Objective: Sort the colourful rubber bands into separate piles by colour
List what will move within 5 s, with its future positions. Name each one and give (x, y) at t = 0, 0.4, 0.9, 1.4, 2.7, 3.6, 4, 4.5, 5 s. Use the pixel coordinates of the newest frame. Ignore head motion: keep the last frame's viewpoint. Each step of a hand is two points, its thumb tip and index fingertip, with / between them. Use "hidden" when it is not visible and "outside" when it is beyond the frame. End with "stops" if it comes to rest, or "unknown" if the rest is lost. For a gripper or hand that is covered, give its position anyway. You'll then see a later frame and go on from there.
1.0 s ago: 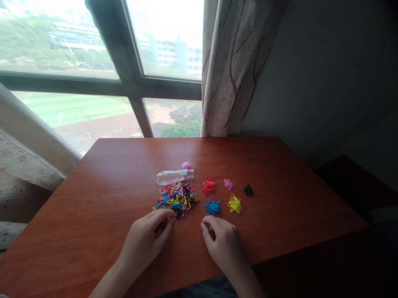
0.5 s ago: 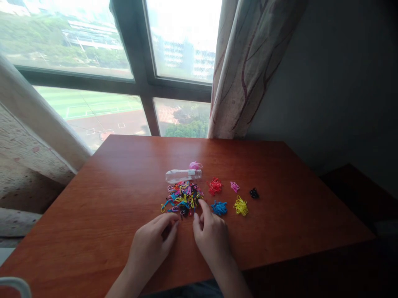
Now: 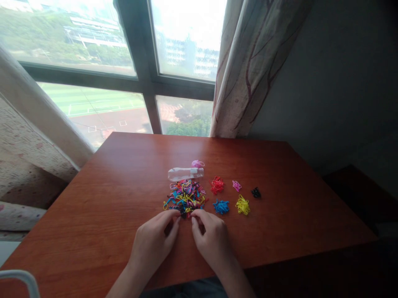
black rubber band: hidden hidden hidden hidden (197, 220) (244, 206) (260, 194) hidden hidden
right hand: (197, 220)/(190, 219) (203, 216)/(202, 203) (195, 219)/(187, 214) (204, 218)/(198, 214) (202, 223)/(198, 228) (247, 208)/(246, 208) (263, 195)/(262, 195) (218, 218)/(212, 219) (212, 224)/(206, 225)

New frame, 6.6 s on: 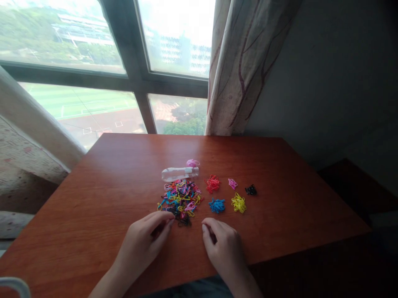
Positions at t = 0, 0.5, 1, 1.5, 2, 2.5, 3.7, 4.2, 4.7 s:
yellow rubber band: (190, 214) (189, 213) (189, 216) (224, 212) (243, 205) (242, 205) hidden hidden hidden
pink rubber band: (191, 206) (191, 206) (191, 206) (191, 206) (191, 206) (191, 206) (191, 206) (191, 205) (220, 185)
left hand: (170, 224)/(174, 222) (172, 228)/(177, 226) (172, 229)/(177, 227) (172, 229)/(177, 227) (172, 228)/(177, 227) (171, 229)/(177, 228) (185, 213)/(187, 214) (185, 212)/(186, 211) (215, 185)/(215, 187)
right hand: (208, 227)/(202, 229) (196, 218)/(193, 216) (197, 219)/(192, 221) (229, 218)/(227, 216) (246, 208)/(245, 206) (245, 209)/(245, 206) (200, 221)/(193, 223) stops

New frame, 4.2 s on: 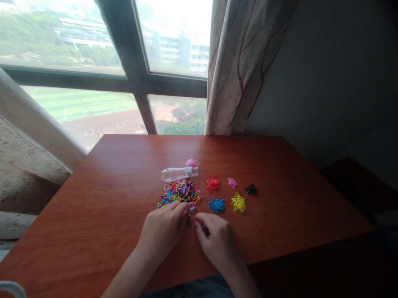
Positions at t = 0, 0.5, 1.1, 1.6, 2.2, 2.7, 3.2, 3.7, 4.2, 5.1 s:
pink rubber band: (191, 205) (220, 184) (229, 180) hidden hidden hidden hidden hidden hidden hidden
black rubber band: hidden hidden hidden hidden hidden hidden hidden hidden (187, 220) (226, 203)
left hand: (185, 211)/(186, 211) (215, 184)/(215, 186) (224, 181)/(224, 181) (180, 216)/(183, 216) (176, 231)/(184, 232) (179, 225)/(186, 211) (180, 235)/(193, 225) (181, 228)/(189, 210) (181, 228)/(187, 219) (177, 215)/(178, 206)
right hand: (200, 221)/(194, 223) (199, 222)/(193, 224) (200, 221)/(194, 222) (194, 228)/(191, 225) (195, 218)/(191, 221) (197, 215)/(193, 218) (197, 216)/(193, 220) (197, 216)/(194, 222) (193, 225)/(189, 229) (231, 207)/(229, 207)

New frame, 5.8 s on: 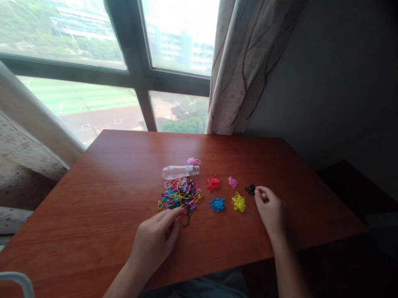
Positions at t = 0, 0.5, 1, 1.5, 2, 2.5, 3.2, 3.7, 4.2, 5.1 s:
blue rubber band: hidden hidden hidden hidden hidden hidden (177, 204) (192, 207) (220, 200) hidden
left hand: (178, 219)/(184, 212) (177, 218)/(183, 214) (180, 223)/(185, 221) (188, 215)/(191, 212) (188, 210)/(191, 209) (184, 209)/(185, 208) (173, 209)/(171, 213) (187, 208)/(187, 208) (215, 198)/(215, 201) (169, 227)/(174, 225)
right hand: (257, 191)/(256, 191) (224, 207)/(220, 207) (204, 221)/(198, 224) (204, 221)/(198, 224) (204, 221)/(198, 225) (203, 221)/(197, 223) (202, 220)/(196, 219) (202, 222)/(196, 224) (204, 225)/(200, 231) (201, 224)/(195, 223)

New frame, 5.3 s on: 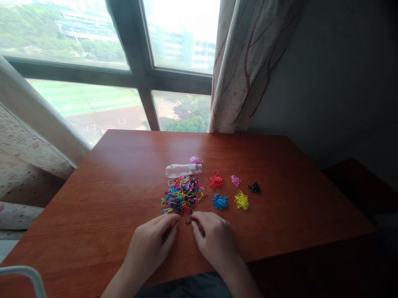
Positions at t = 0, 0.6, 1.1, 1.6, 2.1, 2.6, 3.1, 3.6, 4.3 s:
black rubber band: (189, 221) (203, 218) (260, 189) (256, 190) hidden hidden hidden hidden hidden
left hand: (174, 225)/(179, 222) (174, 224)/(179, 221) (174, 224)/(180, 222) (174, 224)/(180, 222) (175, 224)/(180, 222) (176, 224)/(180, 223) (183, 215)/(186, 209) (183, 213)/(185, 213) (183, 208)/(184, 207)
right hand: (198, 223)/(192, 222) (208, 219)/(204, 219) (263, 188)/(264, 190) (259, 191)/(259, 192) (211, 216)/(207, 217) (204, 219)/(199, 221) stops

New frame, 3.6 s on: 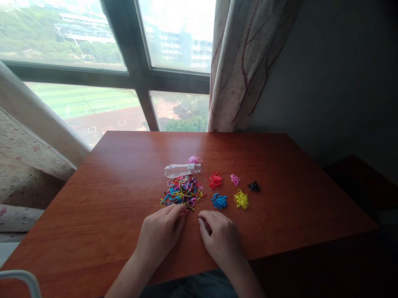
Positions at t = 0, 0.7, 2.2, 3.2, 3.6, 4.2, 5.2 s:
red rubber band: (185, 213) (186, 207) (186, 212) (190, 213) (219, 208) (219, 182) hidden
left hand: (183, 213)/(185, 213) (182, 208)/(184, 207) (177, 225)/(182, 226) (176, 222)/(182, 218) (175, 227)/(183, 224) (175, 225)/(183, 222) (176, 223)/(182, 222)
right hand: (204, 219)/(198, 221) (204, 220)/(199, 222) (191, 215)/(189, 217) (193, 216)/(190, 219) (223, 212)/(220, 215) (223, 183)/(220, 185) (202, 219)/(196, 221)

